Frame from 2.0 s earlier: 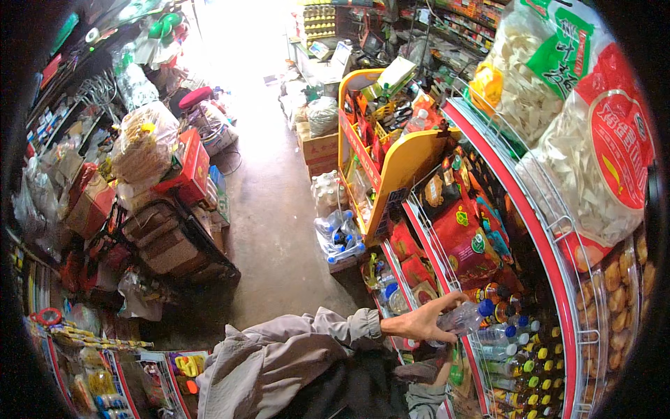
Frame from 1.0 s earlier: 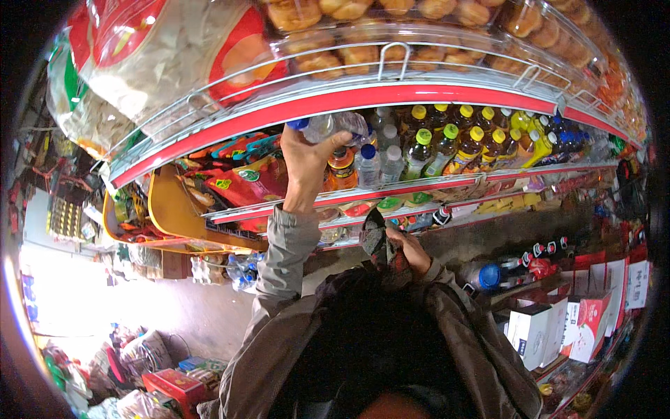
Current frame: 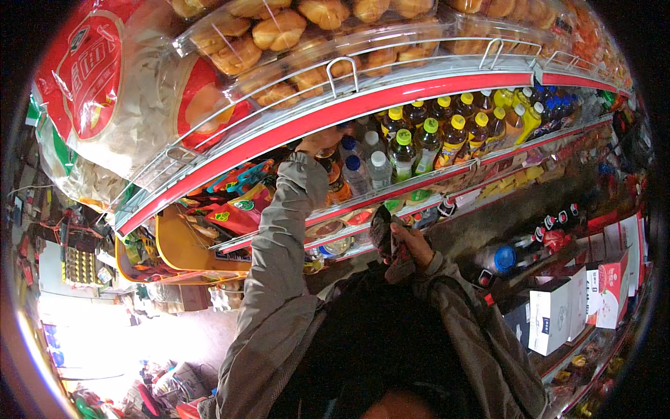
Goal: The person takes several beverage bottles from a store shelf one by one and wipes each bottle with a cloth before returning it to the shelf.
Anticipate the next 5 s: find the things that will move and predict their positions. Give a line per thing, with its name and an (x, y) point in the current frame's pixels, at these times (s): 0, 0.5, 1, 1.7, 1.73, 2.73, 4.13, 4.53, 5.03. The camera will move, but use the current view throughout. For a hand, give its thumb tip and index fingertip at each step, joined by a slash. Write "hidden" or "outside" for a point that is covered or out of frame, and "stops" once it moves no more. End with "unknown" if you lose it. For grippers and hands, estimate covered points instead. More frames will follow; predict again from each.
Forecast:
grey cleaning cloth: (389, 243) (390, 242) (399, 243) (380, 224) (380, 227) (331, 218) (353, 252) (341, 224) (320, 238)
clear water bottle with white cap: hidden hidden hidden (335, 177) (335, 185) (297, 235) (317, 236) (306, 247) (321, 253)
left hand: (354, 130)/(345, 101) (348, 129)/(342, 102) (361, 117)/(361, 97) (292, 176)/(289, 165) (293, 184)/(289, 173) (257, 238)/(290, 212) (335, 245)/(295, 217) (328, 244)/(299, 232) (337, 260)/(305, 241)
right hand: (394, 225)/(386, 237) (396, 228)/(386, 234) (406, 228)/(399, 239) (396, 193)/(370, 199) (394, 194)/(370, 198) (333, 235)/(328, 206) (341, 225)/(334, 220) (340, 226)/(339, 215) (306, 234)/(300, 222)

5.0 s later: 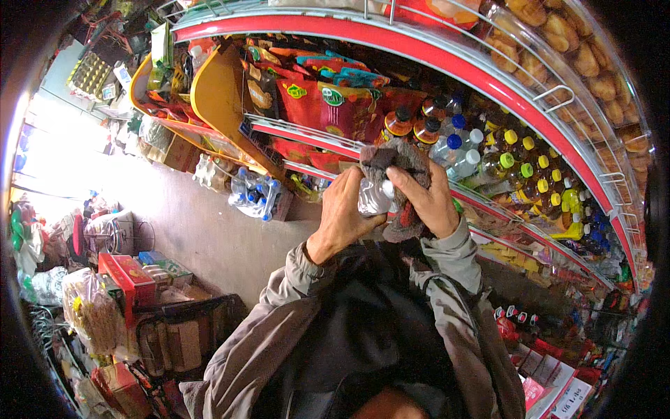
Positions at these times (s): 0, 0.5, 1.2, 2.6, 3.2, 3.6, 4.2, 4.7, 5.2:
grey cleaning cloth: (400, 183) (395, 174) (395, 207) (436, 228) (425, 244) (435, 238) (453, 225) (441, 211) (456, 146)
clear water bottle with white cap: (472, 140) (472, 140) (472, 140) (472, 140) (472, 140) (472, 140) (480, 136) (490, 130) (410, 182)
left hand: (382, 212)/(370, 174) (402, 206)/(369, 158) (386, 216)/(372, 173) (456, 110)/(458, 99) (453, 107)/(452, 93) (455, 111)/(449, 91) (460, 123)/(461, 111) (476, 103)/(476, 72) (385, 133)/(390, 128)
right hand: (393, 170)/(389, 154) (413, 164)/(399, 149) (408, 184)/(393, 172) (446, 224)/(434, 220) (436, 238)/(424, 235) (446, 231)/(434, 225) (453, 230)/(442, 226) (452, 203)/(445, 199) (452, 173)/(453, 140)

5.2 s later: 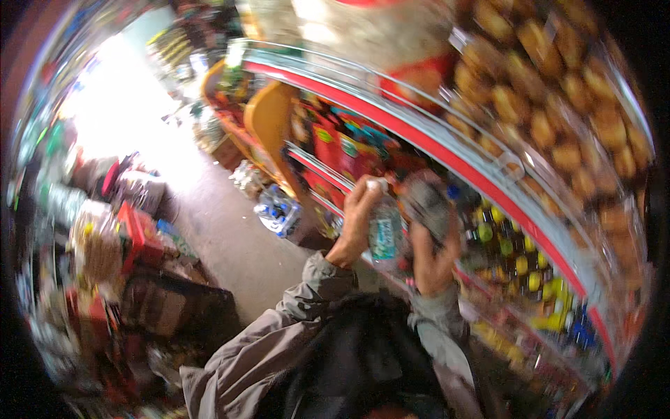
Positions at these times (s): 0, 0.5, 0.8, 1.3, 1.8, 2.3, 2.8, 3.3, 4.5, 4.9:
grey cleaning cloth: (427, 207) (384, 277) (407, 279) (404, 284) (458, 246) (429, 237) (410, 283) (429, 257) (413, 309) (419, 288)
clear water bottle with white cap: (384, 228) (374, 217) (415, 222) (409, 224) (401, 230) (408, 264) (412, 238) (407, 232) (436, 264) (461, 233)
left hand: (375, 185)/(384, 182) (342, 169)/(365, 168) (386, 189)/(403, 178) (424, 230)/(405, 197) (411, 249)/(401, 211) (419, 280)/(414, 236) (425, 253)/(411, 208) (400, 219)/(400, 205) (413, 247)/(435, 228) (438, 211)/(438, 193)
right hand: (416, 229)/(428, 203) (400, 247)/(390, 235) (438, 242)/(409, 229) (436, 252)/(416, 242) (446, 262)/(463, 231) (444, 219)/(428, 211) (432, 251)/(415, 231) (433, 254)/(440, 235) (438, 268)/(413, 255) (438, 271)/(411, 269)

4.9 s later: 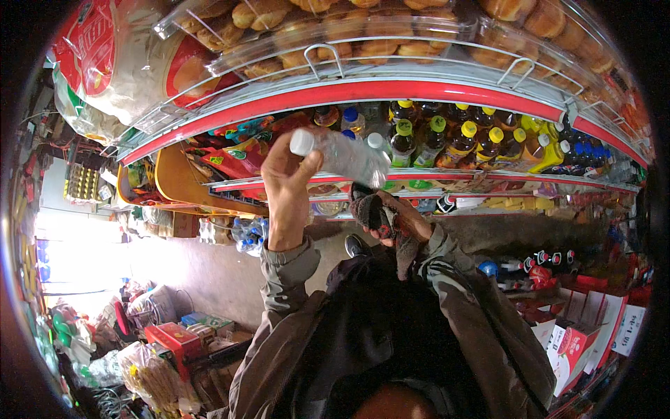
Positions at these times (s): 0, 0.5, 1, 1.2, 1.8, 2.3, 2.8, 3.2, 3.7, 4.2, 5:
grey cleaning cloth: (381, 222) (390, 222) (396, 221) (395, 221) (403, 223) (396, 222) (380, 172) (336, 177) (366, 221) (354, 200) (321, 199)
clear water bottle with white cap: (345, 157) (377, 118) (374, 119) stops
clear water bottle with white cap: hidden hidden hidden hidden hidden hidden (311, 158) (306, 194) (324, 190) (294, 194) (335, 245)
left hand: (316, 155)/(309, 138) (374, 101)/(362, 88) (365, 120)/(365, 105) (370, 124)/(367, 110) (358, 102)/(360, 90) (348, 97)/(348, 88) (282, 153)/(275, 142) (284, 182)/(273, 169) (291, 175)/(310, 156) (260, 187)/(293, 167) (336, 224)/(327, 197)
right hand: (384, 196)/(361, 211) (403, 210)/(390, 196) (406, 204)/(390, 201) (404, 206)/(391, 204) (412, 201)/(395, 209) (405, 207)/(393, 201) (379, 186)/(374, 153) (328, 173)/(328, 158) (362, 191)/(344, 171) (354, 191)/(347, 177) (316, 185)/(302, 173)

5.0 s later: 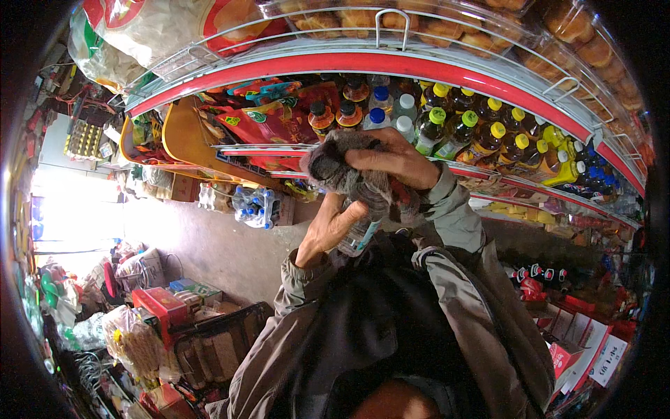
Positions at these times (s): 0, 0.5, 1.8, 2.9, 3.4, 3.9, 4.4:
grey cleaning cloth: (354, 170) (369, 188) (393, 204) (414, 207) (405, 205) (401, 202) (420, 186)
clear water bottle with white cap: (354, 222) (339, 183) (369, 91) hidden hidden hidden hidden
clear water bottle with white cap: (404, 129) (404, 129) (404, 129) (404, 129) (404, 129) (404, 129) (383, 137)
left hand: (361, 200)/(351, 171) (341, 174)/(324, 153) (376, 94)/(349, 71) (383, 85)/(381, 74) (401, 128)/(399, 109) (402, 134)/(402, 115) (381, 132)/(371, 111)
right hand: (353, 153)/(336, 140) (371, 171)/(357, 166) (399, 194)/(390, 190) (419, 198)/(411, 190) (412, 194)/(404, 185) (406, 196)/(400, 185) (433, 184)/(426, 172)

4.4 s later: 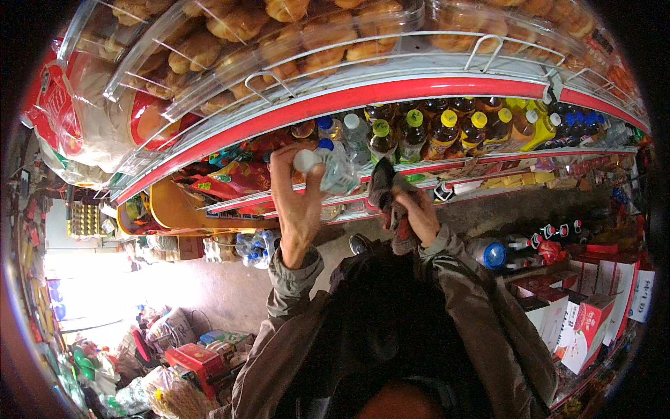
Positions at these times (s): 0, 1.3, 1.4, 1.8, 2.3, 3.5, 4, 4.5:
grey cleaning cloth: (389, 199) (368, 238) (370, 239) (378, 245) (363, 234) (364, 245) (373, 224) (386, 224)
clear water bottle with white cap: (330, 170) (325, 209) (328, 208) (341, 219) (308, 205) (316, 209) (335, 161) (356, 150)
left hand: (324, 167)/(308, 151) (297, 203)/(296, 184) (308, 205)/(302, 183) (368, 233)/(344, 193) (334, 206)/(308, 192) (328, 211)/(307, 190) (351, 173)/(328, 140) (357, 161)/(356, 132)
right hand: (400, 193)/(392, 183) (355, 191)/(331, 198) (347, 213)/(330, 200) (377, 205)/(358, 203) (362, 209)/(346, 208) (352, 210)/(340, 206) (387, 214)/(372, 202) (396, 212)/(381, 208)

